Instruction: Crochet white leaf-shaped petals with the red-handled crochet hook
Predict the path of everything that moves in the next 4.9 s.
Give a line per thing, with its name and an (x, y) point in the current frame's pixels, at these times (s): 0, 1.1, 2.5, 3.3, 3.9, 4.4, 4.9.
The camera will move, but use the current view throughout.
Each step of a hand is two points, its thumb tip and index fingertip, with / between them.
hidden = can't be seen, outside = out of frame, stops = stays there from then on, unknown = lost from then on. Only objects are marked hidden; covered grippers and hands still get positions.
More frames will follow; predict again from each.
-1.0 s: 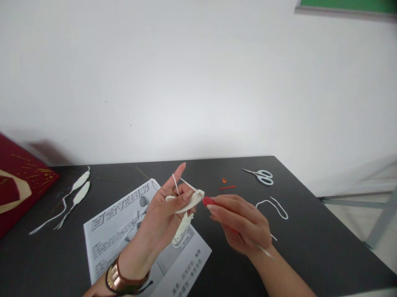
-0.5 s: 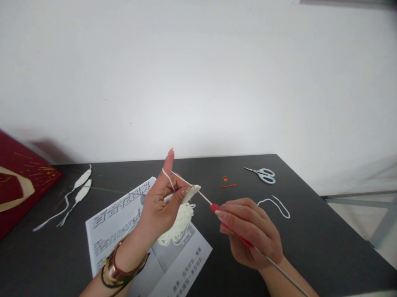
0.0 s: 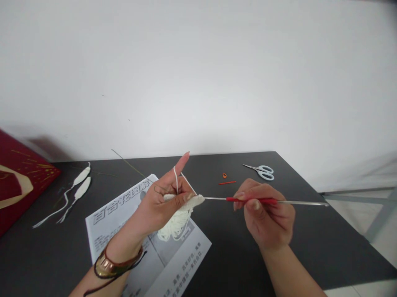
red-handled crochet hook: (253, 200) (220, 210) (236, 194) (239, 200) (239, 201) (240, 202) (219, 184)
white crocheted petal with wire: (188, 201) (189, 192) (177, 205) (178, 221) (180, 222) (180, 224) (187, 199)
left hand: (193, 193)/(186, 155) (192, 185)/(176, 155) (189, 206)/(187, 157) (187, 234)/(202, 182) (194, 238)/(209, 183) (189, 244)/(212, 194) (203, 199)/(205, 175)
right hand: (250, 200)/(242, 199) (215, 212)/(206, 203) (235, 198)/(229, 195) (241, 203)/(233, 204) (239, 203)/(234, 203) (242, 202)/(235, 204) (219, 178)/(213, 182)

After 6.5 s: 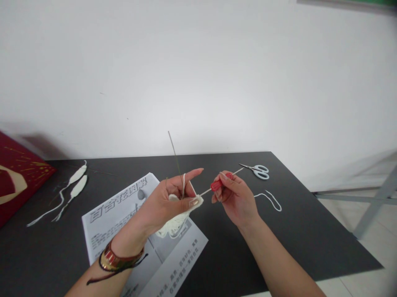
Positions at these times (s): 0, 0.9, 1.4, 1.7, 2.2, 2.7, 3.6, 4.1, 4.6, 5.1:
red-handled crochet hook: (223, 181) (230, 196) (214, 212) (215, 203) (215, 210) (239, 194) (218, 189) (221, 194) (236, 189) (239, 191)
white crocheted petal with wire: (188, 204) (185, 199) (185, 192) (184, 190) (183, 185) (187, 198) (191, 191) (185, 197) (183, 205) (181, 219)
left hand: (199, 200)/(201, 173) (196, 196)/(199, 174) (195, 185)/(190, 165) (191, 182)/(186, 161) (191, 180)/(184, 157) (197, 196)/(200, 185) (198, 185)/(190, 163) (193, 194)/(194, 163) (190, 205)/(199, 175) (187, 223)/(205, 192)
right hand: (221, 174)/(218, 181) (223, 197)/(218, 196) (208, 212)/(198, 206) (216, 204)/(203, 199) (212, 209)/(200, 201) (234, 193)/(227, 193) (213, 190)/(207, 184) (216, 195)/(211, 191) (238, 188)/(229, 188) (240, 190)/(233, 193)

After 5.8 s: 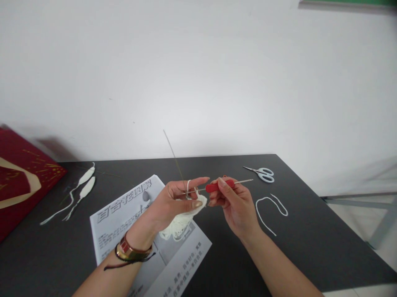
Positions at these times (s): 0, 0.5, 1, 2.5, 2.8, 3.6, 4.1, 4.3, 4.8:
red-handled crochet hook: (220, 186) (223, 184) (230, 183) (234, 183) (234, 183) (233, 183) (233, 184) (233, 184) (219, 185)
left hand: (202, 204)/(204, 180) (202, 205)/(206, 181) (202, 205)/(205, 188) (202, 204)/(205, 192) (201, 203)/(205, 191) (200, 203)/(206, 192) (200, 202)/(205, 192) (200, 202)/(205, 193) (203, 200)/(202, 171)
right hand: (220, 179)/(214, 184) (223, 177)/(217, 183) (228, 175)/(225, 182) (233, 174)/(229, 180) (233, 175)/(229, 182) (232, 176)/(228, 182) (232, 176)/(228, 183) (232, 176)/(228, 183) (219, 179)/(214, 185)

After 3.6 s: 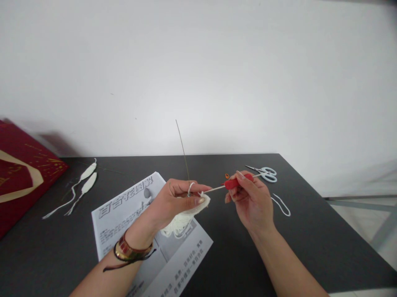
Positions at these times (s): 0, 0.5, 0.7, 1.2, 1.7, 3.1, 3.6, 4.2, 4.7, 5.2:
red-handled crochet hook: (239, 181) (239, 182) (238, 182) (224, 183) (222, 183) (221, 203) (218, 200) (231, 183) (233, 189) (242, 195)
white crocheted petal with wire: (196, 205) (196, 206) (196, 206) (197, 202) (196, 202) (195, 193) (196, 192) (191, 205) (193, 220) (193, 221)
left hand: (204, 200)/(210, 190) (205, 200)/(209, 190) (205, 200)/(209, 191) (207, 197)/(206, 168) (207, 196)/(204, 164) (205, 188)/(202, 171) (204, 185)/(196, 161) (199, 201)/(204, 169) (202, 216)/(215, 188) (203, 218)/(216, 190)
right hand: (238, 174)/(234, 180) (238, 174)/(234, 181) (238, 173)/(233, 181) (225, 177)/(218, 182) (221, 179)/(216, 182) (214, 201)/(208, 194) (215, 200)/(209, 193) (232, 178)/(226, 181) (233, 182)/(231, 190) (242, 193)/(236, 198)

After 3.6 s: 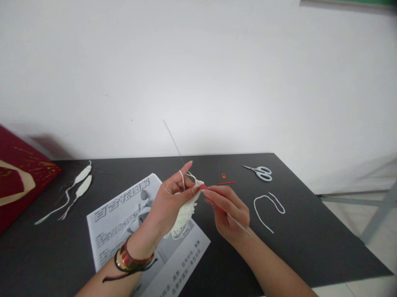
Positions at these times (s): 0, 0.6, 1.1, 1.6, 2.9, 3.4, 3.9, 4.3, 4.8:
red-handled crochet hook: (214, 200) (226, 183) (228, 189) (237, 195) (217, 205) (214, 209) (213, 207) stops
white crocheted petal with wire: (192, 193) (187, 205) (189, 220) (189, 221) (187, 190) (188, 190) (186, 192) (189, 189) (188, 189)
left hand: (200, 186)/(192, 162) (195, 202)/(200, 170) (198, 216)/(211, 188) (199, 218)/(211, 190) (194, 185)/(189, 162) (193, 183)/(190, 161) (192, 186)/(189, 158) (193, 185)/(183, 158) (192, 185)/(184, 157)
right hand: (211, 200)/(204, 193) (228, 178)/(222, 181) (228, 182)/(226, 190) (237, 193)/(230, 198) (214, 207)/(208, 200) (214, 214)/(202, 205) (216, 212)/(205, 205) (213, 209)/(204, 201) (215, 208)/(206, 202)

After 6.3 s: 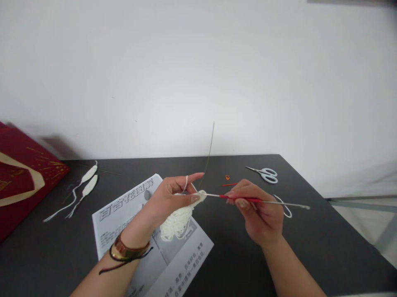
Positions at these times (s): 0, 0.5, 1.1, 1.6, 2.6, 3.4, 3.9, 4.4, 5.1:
red-handled crochet hook: (242, 199) (234, 181) (226, 186) (214, 213) (226, 196) (231, 187) (234, 194) stops
white crocheted petal with wire: (192, 198) (196, 201) (197, 192) (195, 192) (189, 186) (182, 197) (181, 207) (181, 221) (187, 213)
left hand: (200, 196)/(199, 196) (203, 198)/(208, 182) (202, 193)/(206, 172) (201, 188)/(193, 166) (195, 183)/(192, 178) (188, 194)/(196, 177) (185, 202)/(195, 188) (184, 217)/(199, 206) (199, 213)/(197, 214)
right hand: (237, 199)/(230, 196) (234, 174)/(230, 180) (225, 181)/(220, 182) (210, 217)/(202, 205) (227, 199)/(222, 191) (230, 188)/(224, 185) (233, 197)/(227, 194) (234, 196)/(228, 195) (236, 192)/(231, 192)

